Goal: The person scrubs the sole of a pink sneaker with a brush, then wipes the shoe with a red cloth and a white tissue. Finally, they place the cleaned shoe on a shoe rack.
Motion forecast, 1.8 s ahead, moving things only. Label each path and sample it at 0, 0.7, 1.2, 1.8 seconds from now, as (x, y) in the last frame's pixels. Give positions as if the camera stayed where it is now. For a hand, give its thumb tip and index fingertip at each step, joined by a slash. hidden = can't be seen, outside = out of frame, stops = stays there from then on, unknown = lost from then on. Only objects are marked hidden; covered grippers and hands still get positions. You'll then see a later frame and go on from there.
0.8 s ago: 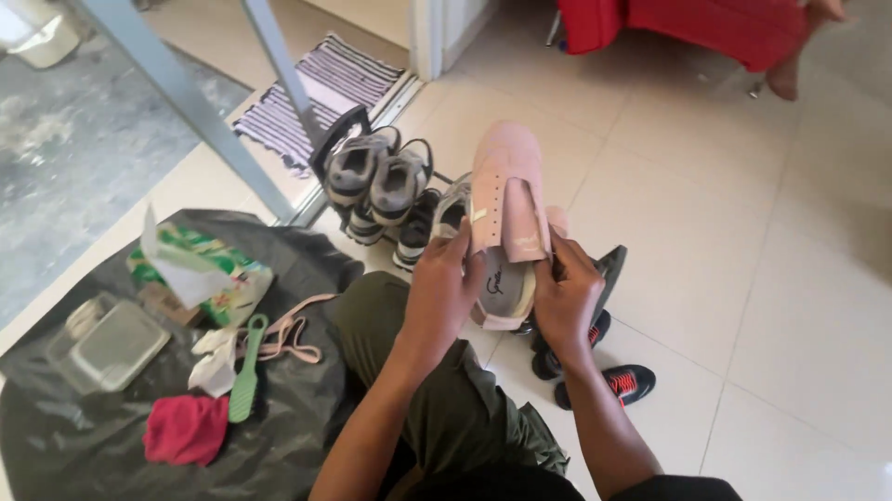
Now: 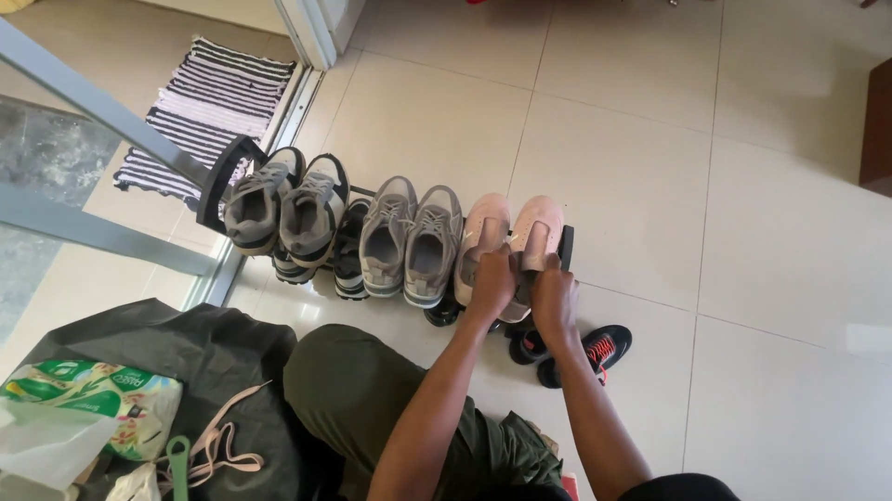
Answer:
pink sneaker: (534, 250) (571, 266) (593, 278) (599, 274)
left hand: (508, 260)/(509, 250) (553, 287)/(558, 269) (567, 303)/(577, 281) (579, 294)/(580, 282)
right hand: (547, 279)/(550, 260) (569, 301)/(579, 287) (580, 305)/(597, 292) (578, 299)/(604, 283)

